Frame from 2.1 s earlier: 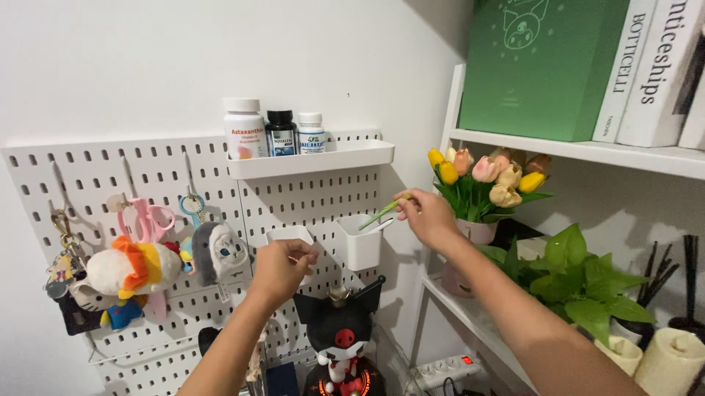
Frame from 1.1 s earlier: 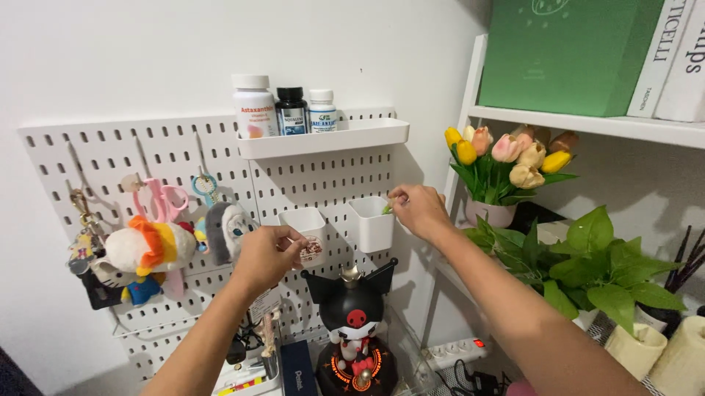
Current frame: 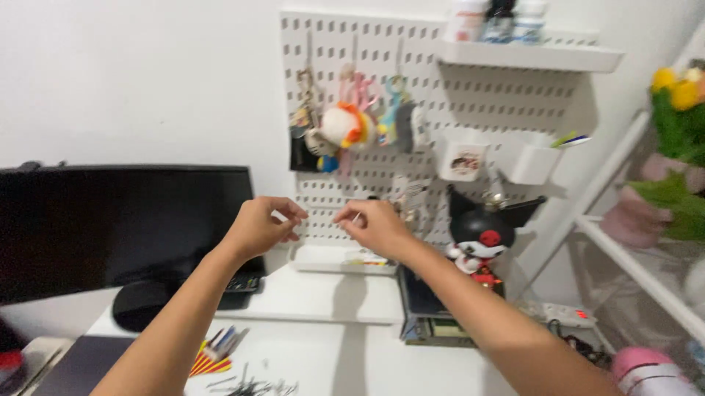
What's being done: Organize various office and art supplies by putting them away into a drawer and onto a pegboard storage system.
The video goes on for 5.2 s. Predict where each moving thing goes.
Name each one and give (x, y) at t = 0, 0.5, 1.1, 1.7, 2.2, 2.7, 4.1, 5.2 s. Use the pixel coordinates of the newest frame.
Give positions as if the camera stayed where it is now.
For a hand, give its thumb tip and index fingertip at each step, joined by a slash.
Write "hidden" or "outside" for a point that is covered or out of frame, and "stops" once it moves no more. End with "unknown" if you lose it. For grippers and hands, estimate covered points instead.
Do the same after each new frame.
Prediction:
purple pen: hidden outside outside outside outside (203, 390) (573, 149) (566, 136)
left hand: (300, 220)/(305, 219) (179, 327)/(187, 324) outside outside outside outside/(181, 394) (478, 203)/(481, 201) (484, 172)/(486, 169)
right hand: (345, 225)/(338, 221) (218, 332)/(216, 332) outside outside outside outside (562, 155)/(555, 150) (552, 148)/(564, 146)

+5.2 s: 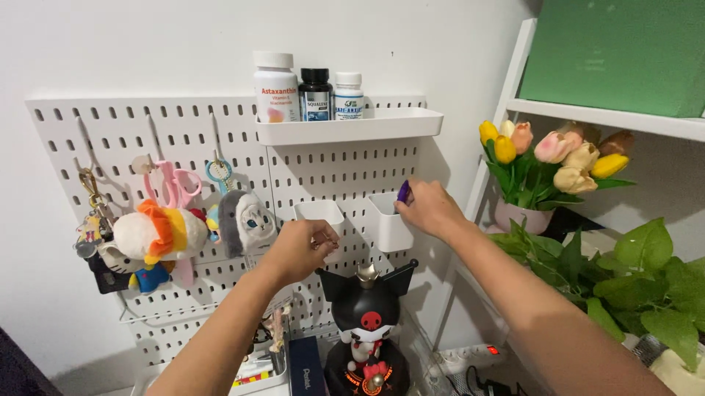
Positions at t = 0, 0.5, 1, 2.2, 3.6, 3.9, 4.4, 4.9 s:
purple pen: (403, 194) (405, 208) stops
black pen: outside outside outside outside outside outside outside (405, 239)
left hand: (331, 246)/(334, 241) (300, 254)/(306, 251) (178, 330)/(193, 316) outside outside outside outside (257, 315)/(252, 340)
right hand: (398, 205)/(409, 199) (400, 194)/(404, 177) (260, 291)/(251, 275) outside outside outside outside (405, 231)/(390, 241)

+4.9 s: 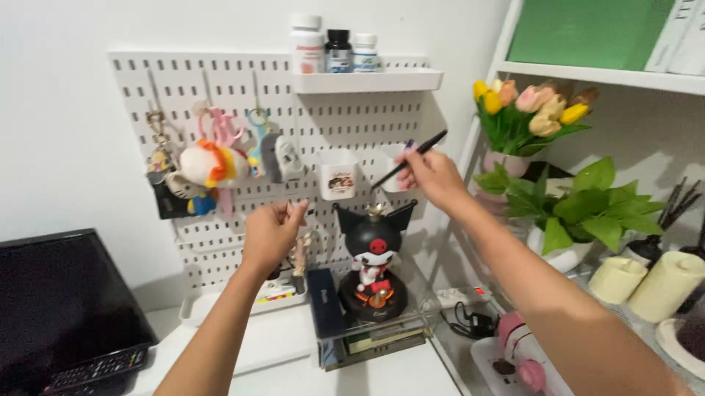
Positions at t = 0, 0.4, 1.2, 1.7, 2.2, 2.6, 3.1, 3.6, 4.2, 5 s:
black pen: (409, 160) (427, 135) (413, 149) (431, 142) stops
left hand: (305, 206)/(300, 227) (353, 164)/(341, 182) (342, 164)/(330, 181) (307, 201)/(294, 220) (168, 317)/(161, 321) outside outside outside outside outside
right hand: (408, 152)/(397, 162) (428, 133)/(426, 133) (419, 140)/(418, 139) (391, 170)/(388, 169) (253, 288)/(252, 288) outside outside outside outside outside

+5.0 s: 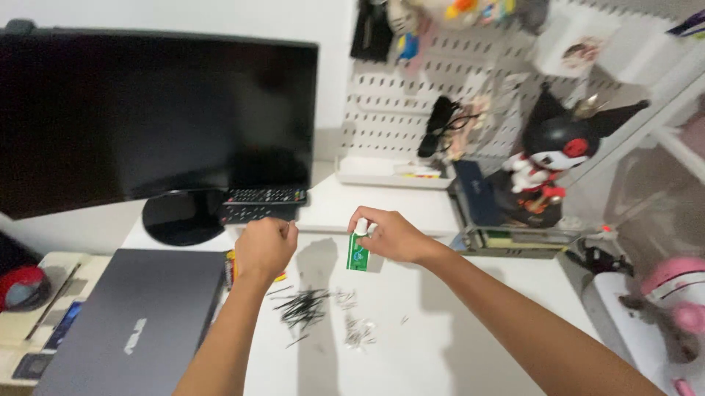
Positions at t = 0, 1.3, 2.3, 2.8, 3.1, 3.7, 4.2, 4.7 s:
small green toothpaste tube: (358, 247) outside outside (674, 2) (630, 20) (668, 10) hidden hidden
left hand: (294, 225)/(287, 244) (632, 46)/(606, 51) (610, 52)/(590, 53) (587, 53)/(571, 55) (565, 54)/(548, 53) (542, 61)/(523, 61) (417, 118)/(419, 115) (259, 215)/(271, 215)
right hand: (361, 245)/(354, 233) outside outside outside (634, 22)/(623, 15) (662, 24)/outside (557, 73)/(542, 64) (376, 178)/(365, 180)

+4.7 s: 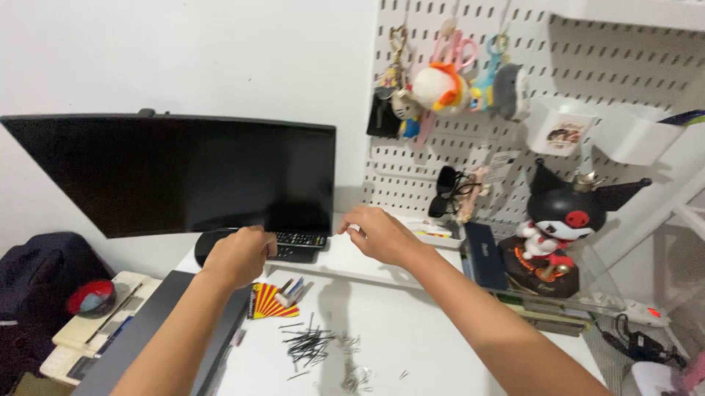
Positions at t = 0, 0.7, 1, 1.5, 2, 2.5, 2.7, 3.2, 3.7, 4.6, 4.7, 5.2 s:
red and clear toothbrush: (229, 358) (229, 358) (229, 358) (229, 358) (229, 358) (245, 386) (247, 384) (271, 339) (355, 278) (655, 76) (682, 58) (654, 65)
left hand: (260, 252)/(271, 253) (198, 346)/(214, 318) (199, 369)/(208, 325) (209, 369)/(221, 317) (207, 373)/(224, 314) (206, 376)/(223, 315) (208, 375)/(223, 315) (232, 330)/(237, 314) (317, 245)/(313, 243) (510, 140)/(506, 143) (519, 136)/(522, 132) (535, 145)/(558, 105)
right hand: (353, 231)/(345, 232) (264, 306)/(257, 304) (251, 339)/(248, 327) (240, 348)/(244, 319) (231, 349)/(243, 322) (248, 352)/(252, 335) (248, 351)/(250, 332) (268, 310)/(265, 297) (354, 245)/(348, 227) (690, 40)/(682, 23) outside (688, 44)/(693, 35)

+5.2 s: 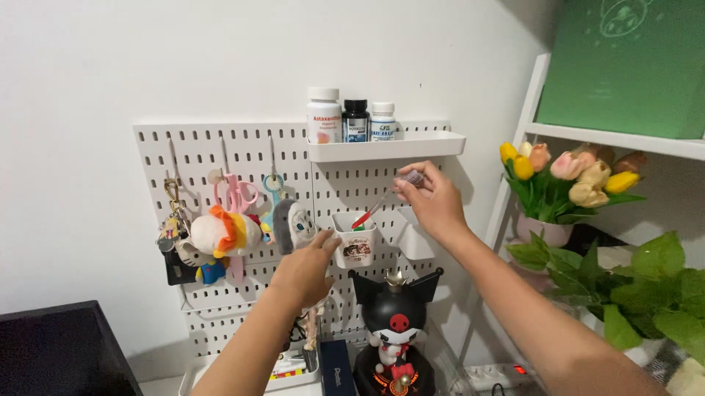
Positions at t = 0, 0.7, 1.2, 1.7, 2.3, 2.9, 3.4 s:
red and clear toothbrush: (384, 201) (371, 205) (377, 207) (387, 212) (388, 213) (388, 213) hidden
left hand: (326, 283)/(336, 239) (332, 272)/(345, 236) (331, 268)/(345, 243) (329, 276)/(340, 255) (263, 308)/(266, 309) outside outside
right hand: (399, 183)/(401, 174) (374, 186)/(377, 174) (380, 192)/(392, 180) (396, 210)/(403, 201) (360, 233)/(369, 244) outside outside

